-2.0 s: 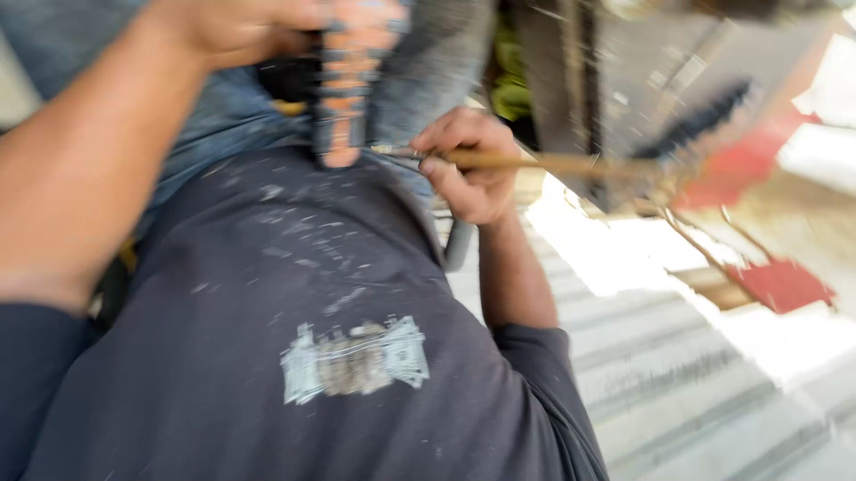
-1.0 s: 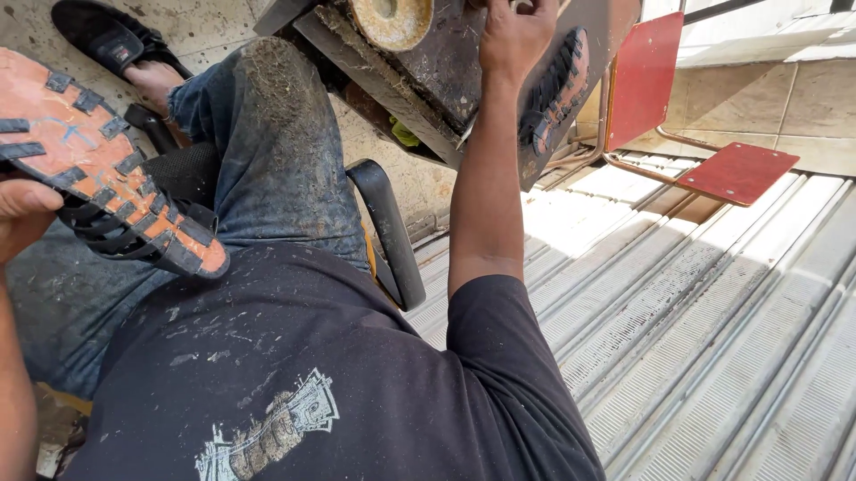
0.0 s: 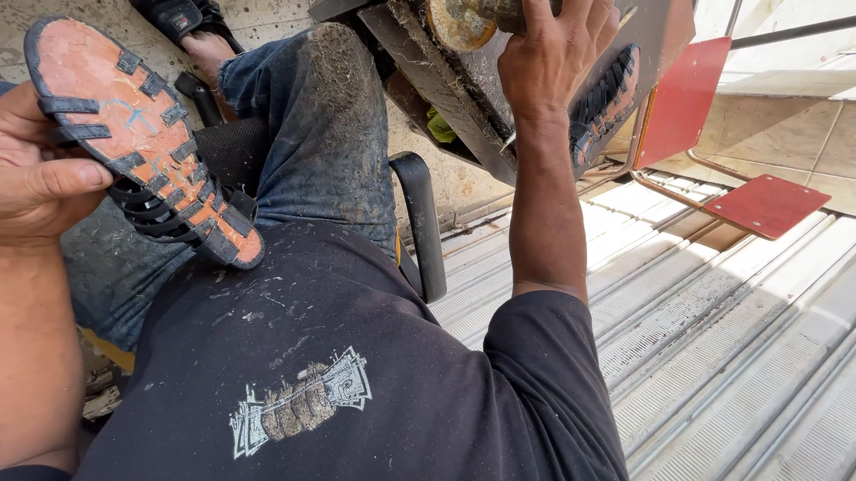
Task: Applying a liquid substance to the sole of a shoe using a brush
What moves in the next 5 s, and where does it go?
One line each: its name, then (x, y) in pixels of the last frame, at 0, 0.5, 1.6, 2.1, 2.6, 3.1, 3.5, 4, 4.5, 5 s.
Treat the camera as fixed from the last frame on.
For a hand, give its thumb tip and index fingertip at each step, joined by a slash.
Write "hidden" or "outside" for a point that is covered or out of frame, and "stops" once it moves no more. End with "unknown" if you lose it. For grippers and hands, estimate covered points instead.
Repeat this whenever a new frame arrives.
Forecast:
black strappy sandal with orange sole: (140, 144) (150, 153) (161, 166) (226, 184) (228, 198) (231, 196) (235, 198) (237, 200) (243, 214) (235, 221)
long wooden-handled brush: (619, 21) (619, 21) (565, 85) (631, 164) (600, 63) (629, 56) (606, 67) (581, 105) (349, 245) (359, 151)
glue-crusted long-necked glass bottle: (511, 9) (514, 10) hidden (547, 39) stops
left hand: (99, 174)/(95, 107) (105, 182)/(105, 110) (111, 179)/(148, 130) (183, 194)/(222, 138) (183, 223)/(211, 168) (181, 217)/(217, 162) (197, 219)/(231, 168) (202, 223)/(225, 180) (215, 250)/(253, 204) (216, 255)/(252, 213)
right hand: (540, 45)/outside (543, 46)/outside (528, 95)/(555, 98) (569, 113)/(583, 109) (489, 32)/(494, 25) (510, 8)/(519, 11) (503, 17)/(525, 15) (528, 38)/(539, 38) (302, 200)/(332, 181) (311, 113)/(350, 92)

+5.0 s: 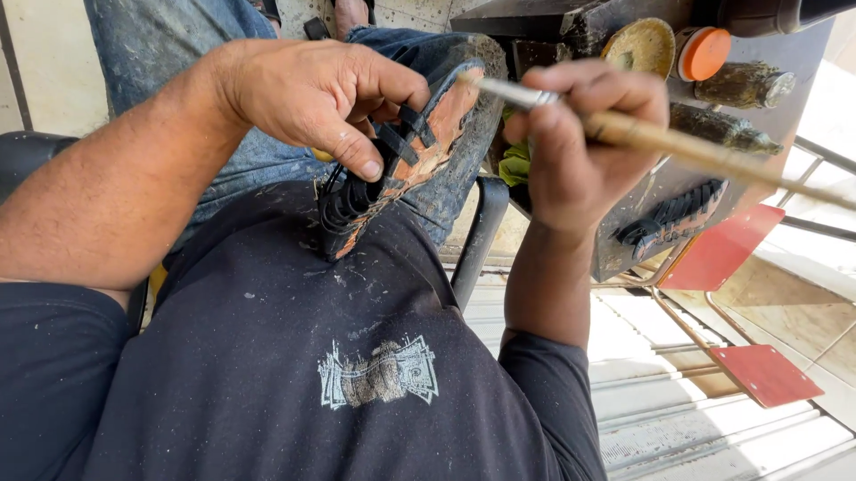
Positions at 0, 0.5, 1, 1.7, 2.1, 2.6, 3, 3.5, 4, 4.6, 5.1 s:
black strappy sandal with orange sole: (401, 158) (401, 151) (396, 155) (388, 151) (387, 154) (391, 153) (394, 155) (379, 146) (368, 153) (362, 151) (375, 149)
long wooden-handled brush: (669, 143) (648, 129) (615, 193) (590, 229) (594, 226) (618, 200) (647, 101) (574, 183) (757, 221) (749, 183) (561, 235)
left hand: (375, 179)/(412, 159) (374, 181)/(417, 155) (369, 170)/(413, 147) (373, 157)/(411, 131) (371, 156)/(409, 131) (376, 166)/(411, 143) (370, 165)/(410, 142) (362, 141)/(401, 113) (326, 170)/(380, 123) (333, 156)/(381, 99) (355, 159)/(403, 102)
right hand: (553, 97)/(592, 96) (521, 128)/(573, 118) (478, 164)/(522, 157) (439, 188)/(459, 193) (450, 168)/(477, 172) (474, 138)/(516, 138) (540, 68)/(572, 71) (427, 178)/(438, 178) (649, 127)/(666, 129) (683, 97)/(679, 109) (431, 211)/(451, 210)

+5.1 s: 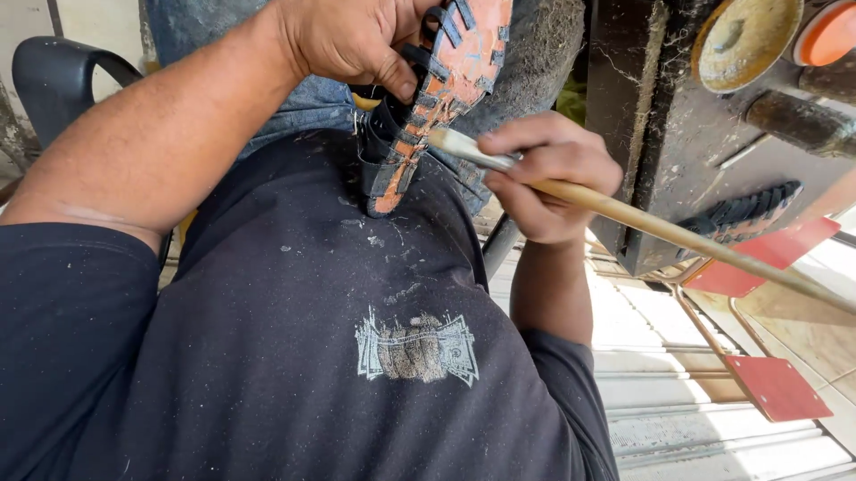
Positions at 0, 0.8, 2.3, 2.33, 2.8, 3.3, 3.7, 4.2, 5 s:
black strappy sandal with orange sole: (435, 96) (449, 103) (438, 95) (438, 94) (439, 97) (444, 97) (448, 107) (463, 110) (451, 109)
long wooden-handled brush: (642, 220) (669, 165) (611, 286) (610, 283) (620, 275) (662, 223) (679, 205) (739, 125) (685, 158)
left hand: (412, 105)/(474, 44) (419, 117)/(471, 71) (427, 100)/(477, 45) (428, 104)/(483, 47) (427, 106)/(477, 61) (425, 112)/(478, 66) (428, 125)/(479, 79) (435, 138)/(481, 100) (433, 126)/(485, 83)
right hand: (493, 175)/(517, 176) (512, 106)/(537, 114) (443, 171)/(453, 186) (446, 169)/(455, 184) (460, 157)/(464, 170) (503, 126)/(514, 142) (519, 114)/(542, 130) (588, 57)/(627, 68) (503, 134)/(526, 140)

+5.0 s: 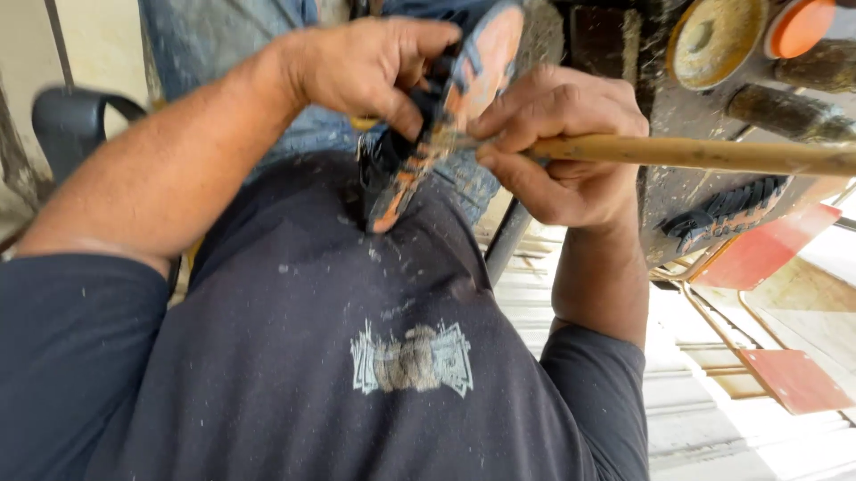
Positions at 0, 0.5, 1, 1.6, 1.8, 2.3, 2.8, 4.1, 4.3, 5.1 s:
black strappy sandal with orange sole: (435, 120) (424, 114) (410, 110) (380, 73) (386, 95) (420, 113) (425, 119) (434, 111) stops
long wooden-handled brush: (655, 151) (587, 217) outside outside (814, 183) (561, 232) (557, 271) (546, 282) (545, 298) (571, 300)
left hand: (419, 138)/(466, 94) (404, 116)/(449, 74) (362, 148)/(441, 65) (352, 115)/(406, 24) (358, 114)/(406, 53) (391, 126)/(445, 84) (391, 142)/(446, 111) (405, 129)/(399, 92) (403, 138)/(442, 113) (398, 139)/(435, 76)
right hand: (481, 140)/(503, 144) (420, 184)/(430, 193) (750, 101)/(772, 104) (778, 48)/(762, 66) (780, 88)/(773, 88) (433, 202)/(450, 202) (444, 201)/(459, 212) (430, 226)/(434, 231) (427, 223)/(433, 228) (448, 192)/(452, 207)

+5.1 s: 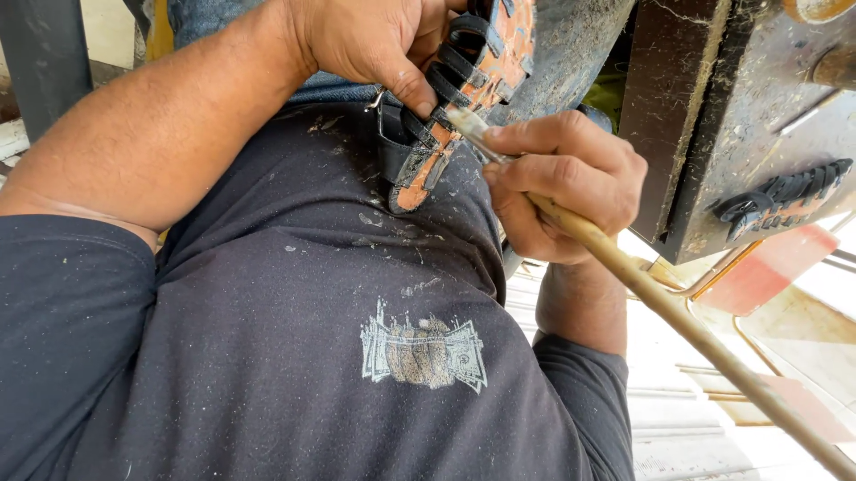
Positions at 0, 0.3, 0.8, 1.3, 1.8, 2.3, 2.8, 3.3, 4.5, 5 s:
black strappy sandal with orange sole: (457, 91) (458, 88) (468, 92) (453, 107) (448, 109) (450, 102) (459, 74) (426, 57) (486, 40) (505, 47)
long wooden-handled brush: (649, 291) (665, 280) (698, 213) (610, 213) (585, 276) (640, 215) (740, 244) outside (781, 155) (810, 113)
left hand: (423, 116)/(465, 54) (423, 123)/(490, 50) (423, 129)/(500, 61) (424, 113)/(433, 88) (425, 106)/(459, 94) (417, 112)/(443, 93) (413, 119)/(501, 16) (397, 108)/(443, 8) (468, 93)/(478, 22) (474, 82)/(488, 29)
right hand: (497, 162)/(501, 181) (516, 158)/(525, 174) (548, 122)/(566, 141) (466, 180)/(488, 190) (437, 225)/(452, 236) (505, 142)/(529, 164) (538, 162)/(540, 176) (822, 14)/(815, 63) (646, 34)/(671, 36) (645, 15)/(655, 21)

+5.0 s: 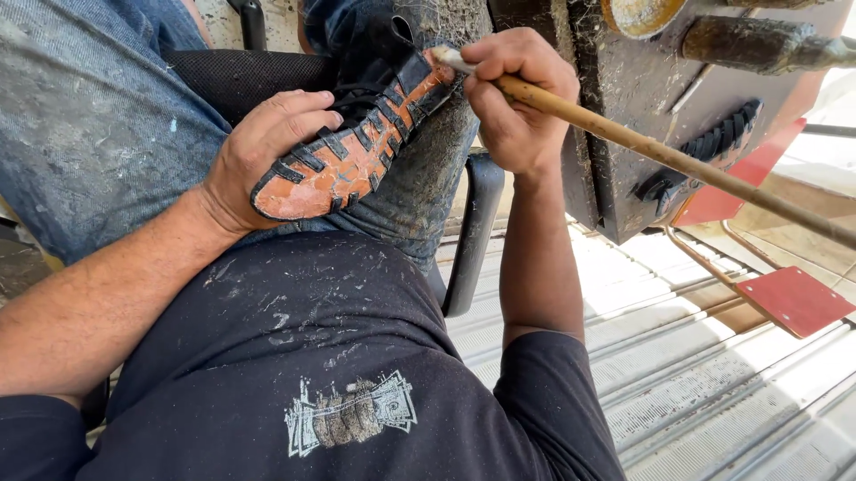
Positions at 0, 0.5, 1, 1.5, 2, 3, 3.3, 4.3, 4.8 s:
black strappy sandal with orange sole: (358, 134) (359, 136) (356, 134) (360, 136) (360, 135) (319, 100) (366, 80) (364, 72) (318, 190)
long wooden-handled brush: (649, 147) (659, 97) (650, 163) (632, 156) (635, 150) (704, 211) (838, 119) (634, 219) (546, 282)
left hand: (337, 179)/(337, 120) (340, 183)/(336, 119) (338, 170)/(334, 117) (339, 179)/(334, 116) (337, 172)/(334, 112) (322, 134)/(292, 45) (370, 121)/(360, 36) (359, 115)/(368, 69) (340, 204)/(333, 177)
right hand: (477, 74)/(485, 83) (488, 67)/(495, 75) (494, 101)/(505, 109) (488, 82)/(499, 90) (454, 77)/(465, 86) (589, 92)/(608, 97) (677, 4)/(693, 2) (507, 164)/(531, 153) (380, 227)/(406, 229)

